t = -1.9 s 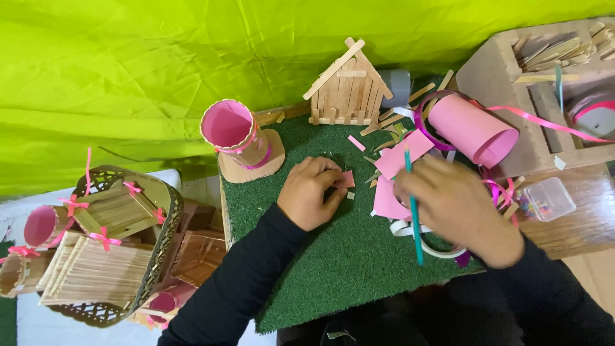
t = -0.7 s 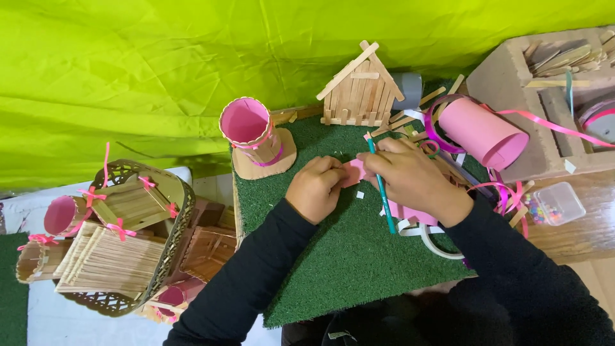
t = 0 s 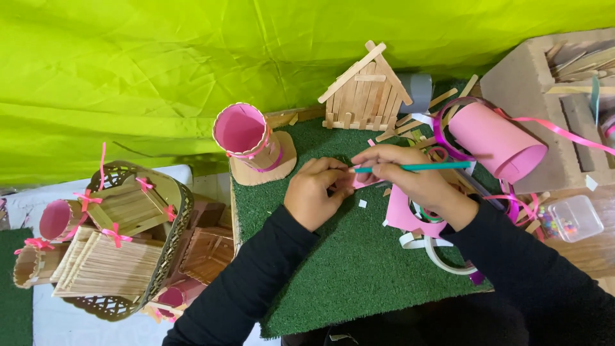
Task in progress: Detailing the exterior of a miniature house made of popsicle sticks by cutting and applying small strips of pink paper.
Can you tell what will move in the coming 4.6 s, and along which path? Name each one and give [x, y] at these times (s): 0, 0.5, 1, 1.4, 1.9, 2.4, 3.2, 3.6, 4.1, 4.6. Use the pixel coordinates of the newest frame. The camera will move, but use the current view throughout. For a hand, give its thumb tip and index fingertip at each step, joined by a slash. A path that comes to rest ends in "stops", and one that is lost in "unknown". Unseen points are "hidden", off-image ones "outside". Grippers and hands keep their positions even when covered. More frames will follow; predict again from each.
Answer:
teal pencil: [411, 167] [405, 169] [402, 163] [399, 163] stops
right hand: [375, 168]/[356, 163] [368, 184]/[357, 178] [364, 175]/[360, 173] [361, 175]/[357, 174] [360, 175]/[357, 175] [360, 174]/[359, 175] [360, 177]/[358, 176] [360, 175]/[357, 176] [363, 181]/[361, 183] [360, 185]/[359, 184]

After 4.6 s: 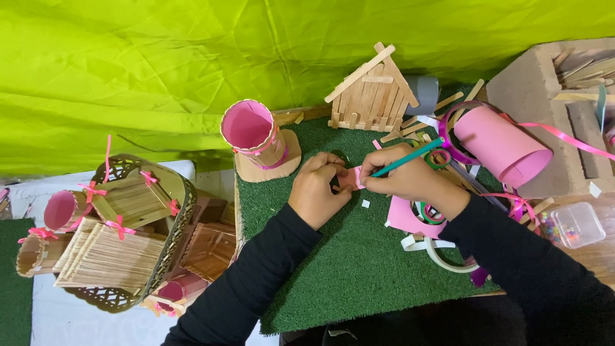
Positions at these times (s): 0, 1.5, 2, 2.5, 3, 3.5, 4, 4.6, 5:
teal pencil: [404, 160] [401, 155] [398, 156] [384, 196] [391, 193] [385, 189] [406, 163] [400, 159] [400, 159]
right hand: [365, 184]/[365, 183] [365, 182]/[364, 181] [361, 170]/[360, 170] [363, 177]/[365, 169] [367, 162]/[364, 170] [358, 171]/[361, 159] [368, 176]/[363, 172] stops

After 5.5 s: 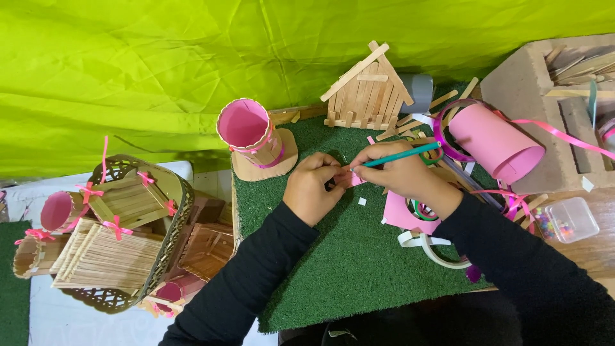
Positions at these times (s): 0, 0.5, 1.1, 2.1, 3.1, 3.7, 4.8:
right hand: [359, 171]/[357, 170] [360, 172]/[357, 171] [359, 173]/[357, 172] [361, 182]/[360, 182] [363, 181]/[361, 183] [361, 170]/[357, 173] [361, 168]/[356, 166]

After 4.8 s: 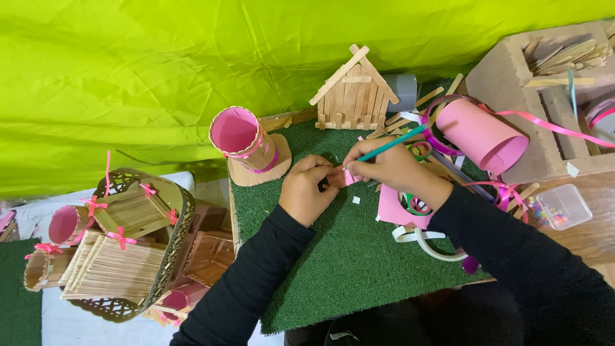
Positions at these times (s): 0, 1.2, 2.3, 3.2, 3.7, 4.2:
teal pencil: [386, 147] [386, 183] [386, 139] stops

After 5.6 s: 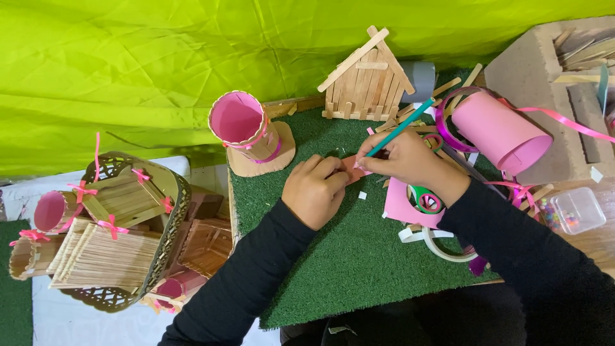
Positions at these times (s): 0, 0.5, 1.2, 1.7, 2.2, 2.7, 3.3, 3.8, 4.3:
teal pencil: [396, 132] [396, 132] [396, 131] [395, 130] [395, 130] [393, 129] [366, 179] [370, 169] [418, 137]
left hand: [340, 178]/[346, 179] [340, 180]/[347, 177] [340, 179]/[345, 177] [340, 179]/[345, 178] [340, 179]/[345, 177] [341, 179]/[345, 176] [342, 181]/[340, 172] [358, 190]/[354, 175] [354, 187]/[353, 174]

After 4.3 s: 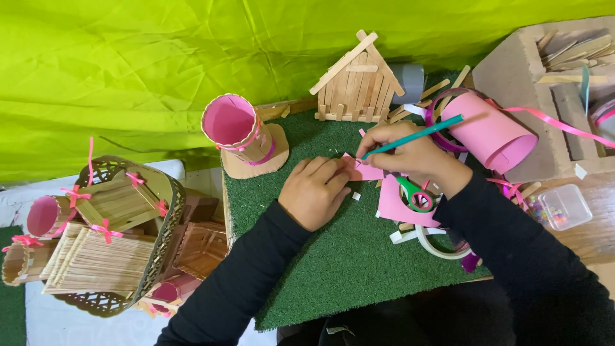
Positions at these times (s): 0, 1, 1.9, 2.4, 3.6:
teal pencil: [411, 137] [399, 126] [397, 126] [396, 125] [393, 121]
right hand: [372, 162]/[363, 157] [364, 154]/[361, 154] stops

